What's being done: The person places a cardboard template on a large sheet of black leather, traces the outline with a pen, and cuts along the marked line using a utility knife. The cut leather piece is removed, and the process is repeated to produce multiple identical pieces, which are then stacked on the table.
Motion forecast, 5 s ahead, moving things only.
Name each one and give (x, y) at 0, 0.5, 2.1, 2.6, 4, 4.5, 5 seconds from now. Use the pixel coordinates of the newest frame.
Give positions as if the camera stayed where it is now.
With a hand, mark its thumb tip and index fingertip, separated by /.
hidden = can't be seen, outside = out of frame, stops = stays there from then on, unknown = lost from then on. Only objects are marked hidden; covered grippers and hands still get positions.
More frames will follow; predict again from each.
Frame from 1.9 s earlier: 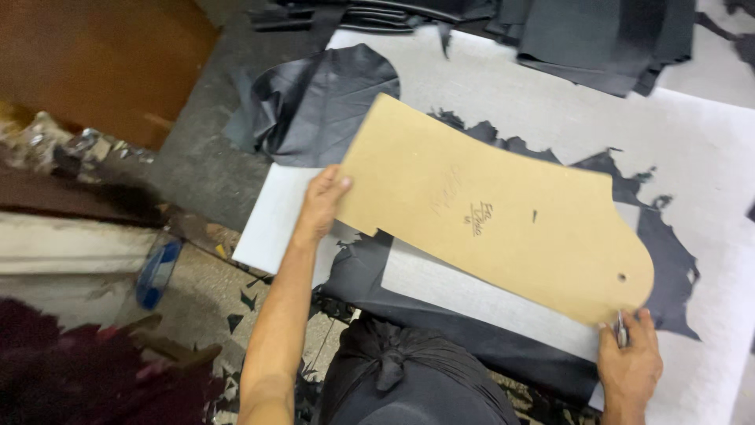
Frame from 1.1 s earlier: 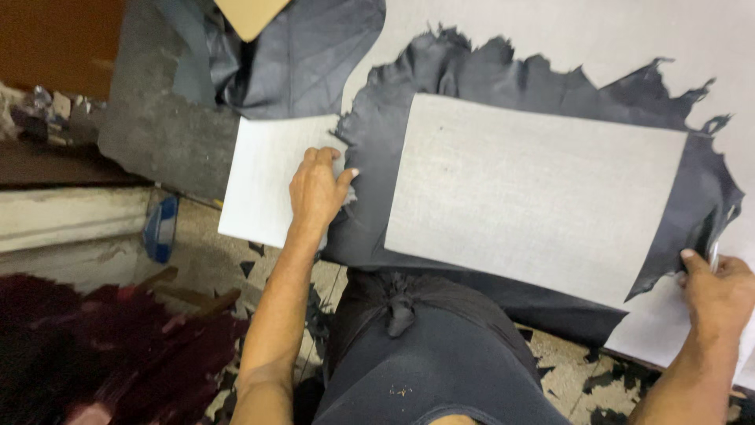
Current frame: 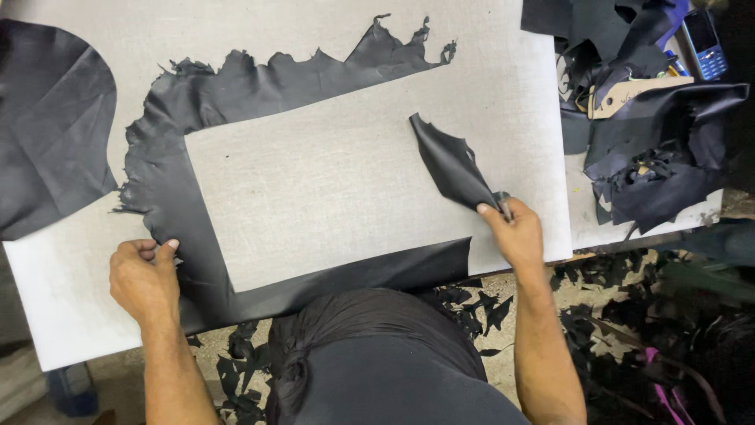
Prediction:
large black leather hide: (189, 224) (197, 252) (325, 126) (358, 139) (326, 159) (353, 178) (358, 176)
metal utility knife: (505, 208) hidden (510, 76) (594, 169) stops
left hand: (173, 244)/(153, 251) (173, 236)/(142, 242) (132, 96)/(97, 78) (175, 202)/(144, 206) (141, 237)/(120, 236) (165, 285)/(150, 272) (261, 164)/(212, 134)
right hand: (486, 208)/(494, 212) (583, 128)/(589, 124) (511, 90)/(526, 86) (465, 238)/(465, 210) (538, 261)/(528, 255) (534, 212)/(532, 202) (562, 188)/(575, 192)

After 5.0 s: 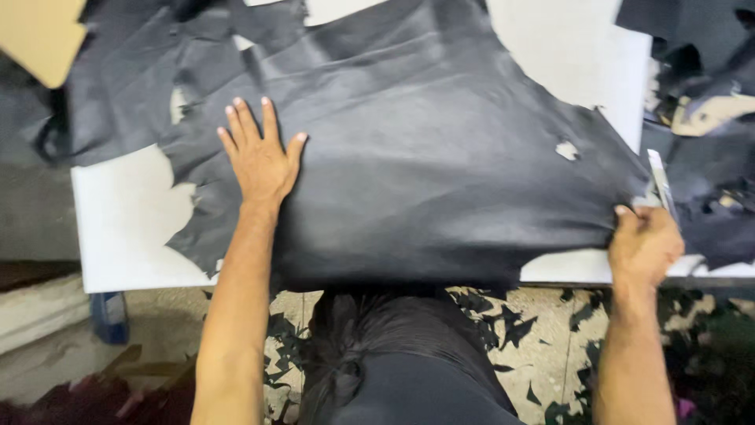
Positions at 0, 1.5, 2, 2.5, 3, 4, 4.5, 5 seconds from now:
tan cardboard sleeve template: (38, 35) (38, 35) (3, 14) outside (256, 131) (361, 167) (413, 189) (460, 189)
large black leather hide: (401, 159) (378, 148) (378, 148) (378, 148) (378, 148) (390, 168) (411, 140) (411, 140)
left hand: (308, 134)/(268, 98) (163, 107)/(128, 78) outside outside (90, 188)/(96, 164) (214, 178)/(210, 160) (249, 218)/(227, 200) (324, 204)/(307, 162)
right hand: (620, 207)/(634, 213) (285, 204)/(301, 154) (292, 204)/(308, 159) (412, 195)/(413, 181) (557, 279)/(557, 272) (592, 243)/(617, 239) (541, 233)/(575, 215) (567, 239)/(620, 229)

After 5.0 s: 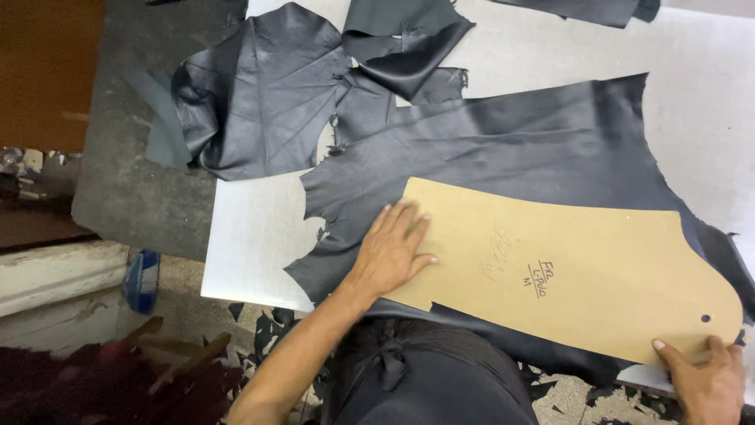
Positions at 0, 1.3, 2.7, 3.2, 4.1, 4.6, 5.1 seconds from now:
tan cardboard sleeve template: (560, 269) (511, 239) (519, 226) (515, 236) (504, 243) (521, 242) (507, 244)
left hand: (432, 258)/(424, 214) (357, 262)/(350, 239) (359, 234)/(358, 209) (359, 255)/(354, 230) (375, 251)/(354, 198) (383, 248)/(371, 195) (413, 127)/(409, 86)
right hand: (650, 339)/(707, 343) (602, 317)/(652, 320) (609, 316)/(665, 306) (609, 317)/(665, 306) (604, 322)/(643, 309) (583, 271)/(605, 257) (573, 241)/(592, 238)

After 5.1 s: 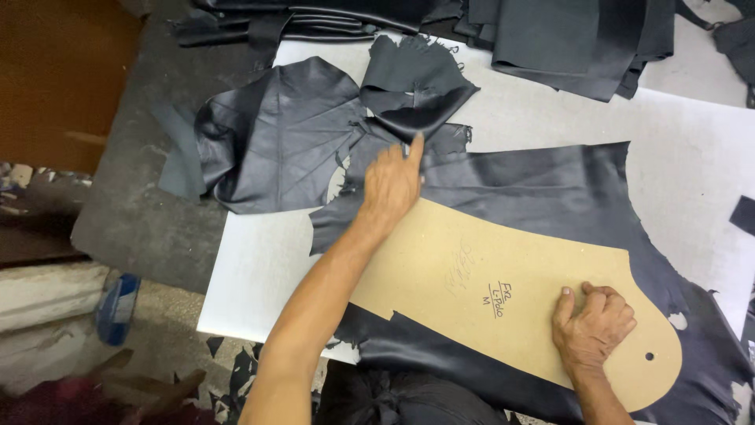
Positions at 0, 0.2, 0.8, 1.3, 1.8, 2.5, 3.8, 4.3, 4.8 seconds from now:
large black leather hide: (525, 260) (522, 258) (521, 262) (517, 253) (506, 256) stops
metal utility knife: hidden hidden hidden hidden hidden hidden outside (415, 201) (405, 193)
left hand: (419, 176)/(417, 139) (418, 102)/(417, 93) (443, 116)/(438, 109) (455, 98)/(440, 54) (382, 170)/(363, 170) (305, 212)/(309, 181) (414, 266)/(406, 230) (439, 268)/(401, 209) (449, 273)/(402, 207)
right hand: (567, 293)/(585, 291) (569, 298)/(588, 296) (572, 305)/(589, 304) (572, 303)/(588, 304) (577, 301)/(591, 299) (570, 293)/(585, 293) (742, 392)/(752, 384) (430, 209)/(425, 198) (418, 203)/(411, 191)

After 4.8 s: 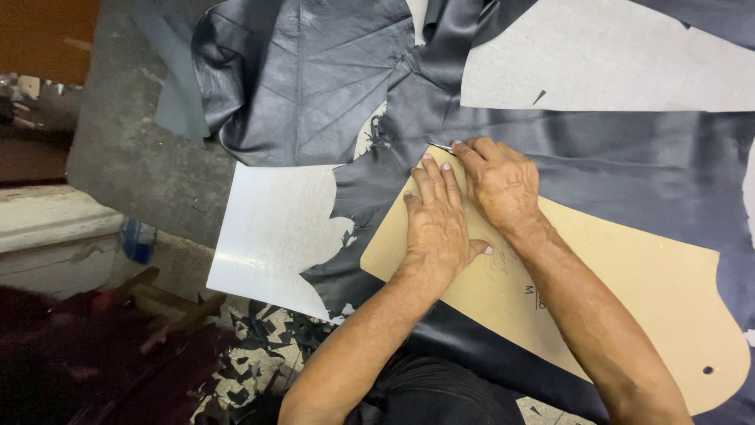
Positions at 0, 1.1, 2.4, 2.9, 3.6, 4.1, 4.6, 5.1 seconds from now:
metal utility knife: (452, 150) (748, 258) (713, 307) (711, 370) outside outside (672, 297) (538, 226)
curved black leather offcut with a hole: hidden hidden hidden (752, 354) (752, 354) (750, 375) hidden hidden
left hand: (489, 248)/(443, 165) (458, 246)/(411, 160) (654, 370)/(699, 333) (641, 378)/(693, 350) (640, 385)/(691, 350) (641, 390)/(695, 352) (649, 384)/(690, 346) (481, 248)/(461, 189)
right hand: (465, 163)/(458, 147) outside (735, 330)/(721, 302) (707, 389)/(714, 374) outside outside outside (558, 246)/(553, 211)

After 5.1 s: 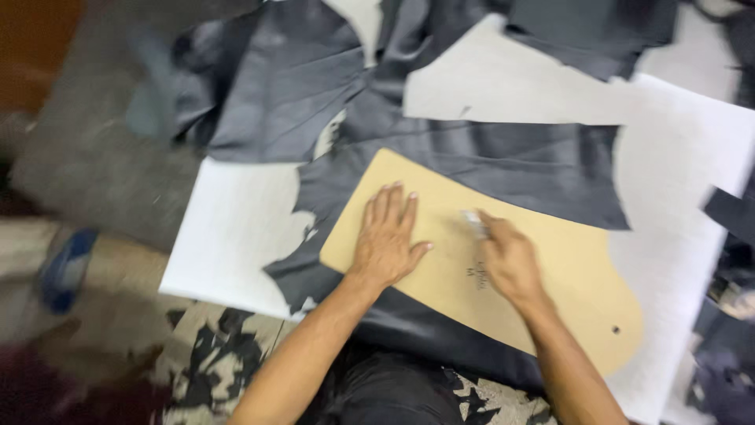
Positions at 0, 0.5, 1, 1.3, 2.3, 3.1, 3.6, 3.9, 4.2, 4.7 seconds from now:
metal utility knife: (477, 224) (398, 189) (371, 222) (383, 213) (446, 230) (361, 283) (430, 287) (436, 257) (402, 290) (498, 355)
left hand: (430, 246)/(410, 194) (437, 251)/(418, 207) (438, 237)/(437, 199) (437, 249)/(435, 207) (384, 223)/(402, 207) (365, 235)/(410, 216) (367, 254)/(412, 214) (376, 261)/(416, 215) (368, 251)/(414, 215) (336, 274)/(381, 217)
right hand: (494, 240)/(487, 211) (415, 206)/(397, 186) (371, 214)/(361, 188) (387, 218)/(392, 190) (454, 240)/(448, 229) (378, 299)/(365, 278) (420, 302)/(399, 284) (422, 287)/(407, 270) (419, 310)/(403, 285) (483, 373)/(473, 337)

